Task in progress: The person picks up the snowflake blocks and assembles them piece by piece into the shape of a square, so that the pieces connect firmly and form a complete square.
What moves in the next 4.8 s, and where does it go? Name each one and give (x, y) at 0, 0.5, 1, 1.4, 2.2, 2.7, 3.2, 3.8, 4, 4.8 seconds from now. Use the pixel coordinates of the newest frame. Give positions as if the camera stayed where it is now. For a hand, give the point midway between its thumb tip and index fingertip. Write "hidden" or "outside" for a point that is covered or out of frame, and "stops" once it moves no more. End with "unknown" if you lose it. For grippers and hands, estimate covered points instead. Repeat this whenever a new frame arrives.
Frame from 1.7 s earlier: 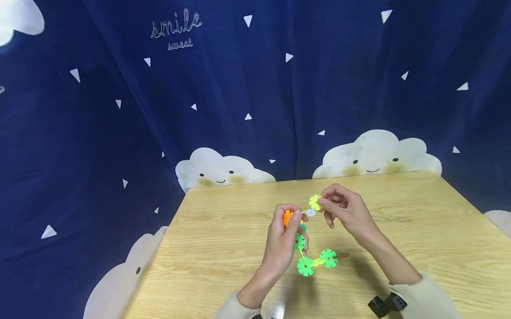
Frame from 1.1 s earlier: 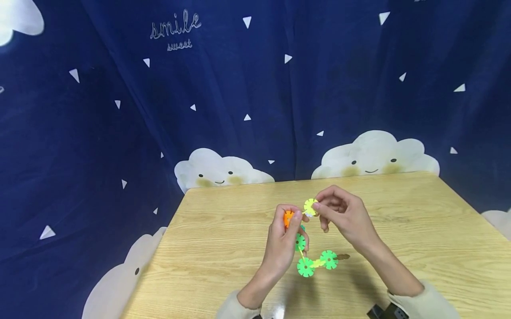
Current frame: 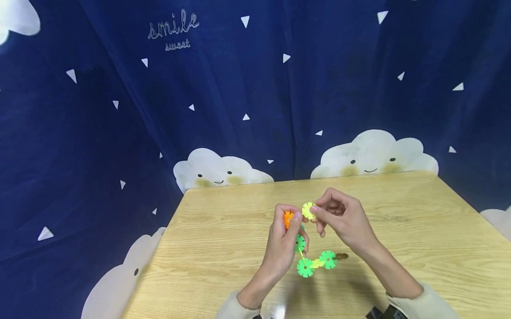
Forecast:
multicolored snowflake block chain: (304, 248) (304, 248) (306, 249) (309, 252) (301, 253) (298, 252) (297, 251) (294, 250) (289, 251) (280, 254)
yellow snowflake block: (309, 211) (307, 211) (306, 211) (301, 216) (294, 215) (290, 214) (289, 213) (286, 214) (281, 214) (276, 219)
left hand: (303, 214) (303, 214) (302, 211) (307, 215) (302, 214) (297, 214) (297, 213) (294, 213) (289, 212) (283, 220)
right hand: (315, 210) (313, 211) (311, 209) (305, 212) (325, 195) (318, 206) (310, 212) (311, 217) (312, 218) (317, 215)

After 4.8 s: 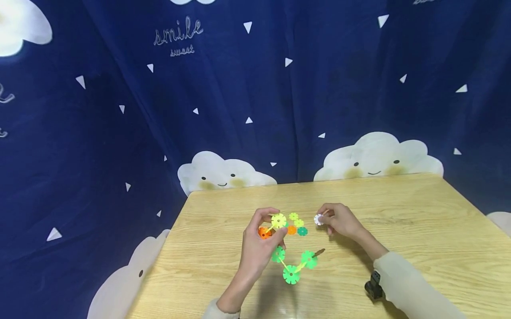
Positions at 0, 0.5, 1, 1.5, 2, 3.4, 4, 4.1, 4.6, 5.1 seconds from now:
multicolored snowflake block chain: (283, 255) (282, 256) (283, 258) (284, 259) (286, 262) (290, 266) (279, 266) (277, 266) (266, 260) (266, 260)
yellow snowflake block: (279, 221) (278, 220) (280, 222) (283, 223) (283, 226) (275, 232) (266, 234) (265, 234) (254, 230) (254, 230)
white snowflake block: (319, 219) (299, 208) (290, 214) (288, 215) (290, 218) (280, 220) (268, 218) (266, 218) (254, 213) (255, 212)
left hand: (285, 221) (285, 220) (287, 221) (290, 223) (291, 225) (284, 220) (273, 220) (270, 220) (257, 216) (258, 216)
right hand: (320, 217) (304, 208) (297, 213) (296, 215) (299, 217) (285, 220) (298, 202) (301, 204) (306, 223) (300, 229)

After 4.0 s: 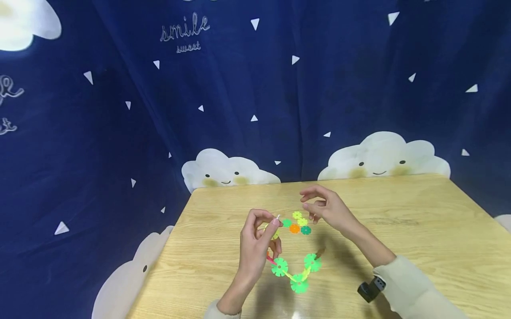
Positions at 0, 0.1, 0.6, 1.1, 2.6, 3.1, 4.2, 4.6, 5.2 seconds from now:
multicolored snowflake block chain: (284, 265) (282, 265) (270, 259) (271, 258) (280, 262) (283, 264) (288, 268) (286, 269) (294, 268)
yellow snowflake block: (271, 233) (270, 233) (259, 229) (259, 228) (271, 231) (274, 232) (279, 232) (277, 233) (282, 235)
white snowflake block: (277, 217) (275, 217) (261, 213) (262, 213) (274, 215) (279, 216) (287, 221) (286, 221) (290, 224)
teal snowflake block: (306, 230) (306, 230) (306, 230) (307, 229) (305, 226) (301, 209) (293, 211) (291, 214) (293, 216)
left hand: (278, 219) (276, 219) (262, 215) (263, 215) (274, 217) (280, 218) (291, 221) (291, 221) (295, 224)
right hand: (303, 201) (306, 203) (310, 222) (304, 228) (304, 226) (300, 209) (292, 212) stops

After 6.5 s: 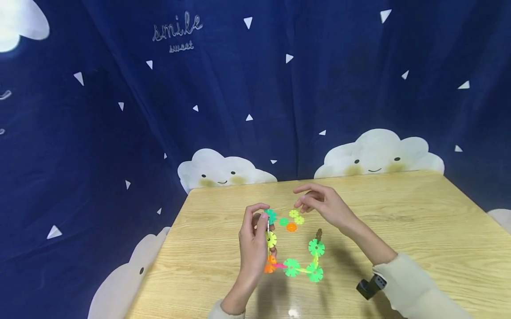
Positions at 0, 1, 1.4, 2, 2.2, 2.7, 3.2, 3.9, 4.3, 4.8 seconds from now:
yellow snowflake block: (299, 220) (298, 219) (300, 221) (306, 231) (306, 232) (302, 210) (288, 209) (285, 214) (283, 216) (283, 219)
right hand: (299, 196) (299, 220) (301, 223) (306, 229) (305, 228) (305, 208) (297, 210) (290, 216) (292, 220) (291, 222)

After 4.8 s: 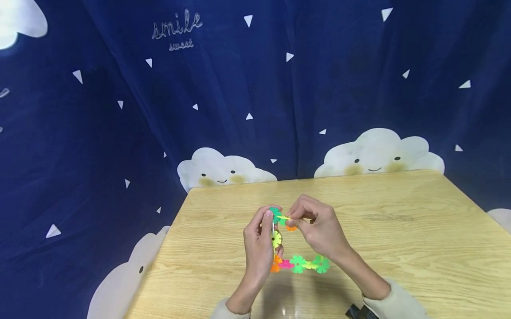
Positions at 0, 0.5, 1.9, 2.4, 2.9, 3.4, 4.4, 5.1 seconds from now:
multicolored snowflake block chain: (295, 255) (288, 248) (276, 247) (277, 247) (264, 245) (263, 245) (275, 247) (284, 249)
yellow snowflake block: (276, 239) (266, 234) (260, 236) (258, 235) (245, 235) (244, 237) (256, 237) (266, 237)
teal snowflake block: (275, 215) (268, 217) (247, 215) (245, 215) (232, 215) (230, 215) (243, 215) (254, 213)
yellow snowflake block: (283, 218) (278, 215) (262, 211) (261, 211) (247, 210) (245, 211) (257, 211) (269, 211)
orange snowflake block: (291, 229) (291, 229) (291, 229) (291, 228) (295, 230) (302, 233) (300, 203) (282, 209)
left hand: (279, 210) (284, 211) (259, 208) (257, 207) (244, 206) (243, 207) (255, 207) (266, 206)
right hand: (291, 222) (285, 217) (290, 226) (297, 227) (295, 230) (302, 229) (303, 202) (286, 206)

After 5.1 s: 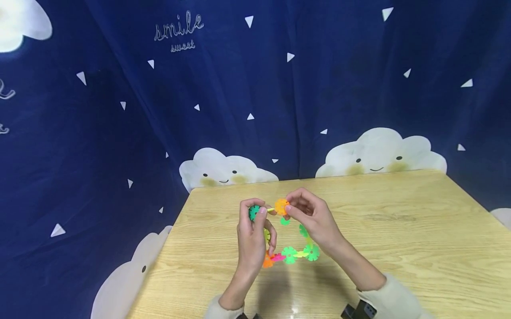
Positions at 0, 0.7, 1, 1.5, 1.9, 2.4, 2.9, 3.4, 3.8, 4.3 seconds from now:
multicolored snowflake block chain: (285, 248) (288, 251) (287, 250) (295, 251) (292, 248) (271, 247) (250, 243) (243, 243) (246, 242) (251, 241)
yellow snowflake block: (267, 236) (270, 239) (269, 238) (278, 239) (278, 246) hidden hidden hidden hidden hidden
teal snowflake block: (255, 213) (260, 216) (259, 216) (267, 218) (265, 224) (244, 221) (221, 222) (213, 222) (217, 221) (223, 220)
yellow snowflake block: (270, 210) (274, 214) (273, 213) (282, 214) (267, 216) (249, 217) (226, 217) (219, 217) (222, 217) (229, 215)
orange snowflake block: (282, 207) (281, 212) (280, 212) (286, 212) (281, 212) (262, 212) (238, 211) (230, 211) (234, 210) (240, 209)
yellow snowflake block: (294, 212) (294, 212) (294, 212) (294, 212) (294, 212) (294, 212) (294, 212) (294, 212) (295, 213) (305, 217)
left hand: (267, 206) (273, 211) (272, 211) (280, 213) (285, 209) (264, 207) (240, 207) (232, 207) (236, 206) (243, 205)
right hand: (287, 205) (286, 211) (285, 212) (290, 210) (284, 211) (293, 195) (304, 202) (296, 211) (295, 214) (305, 217)

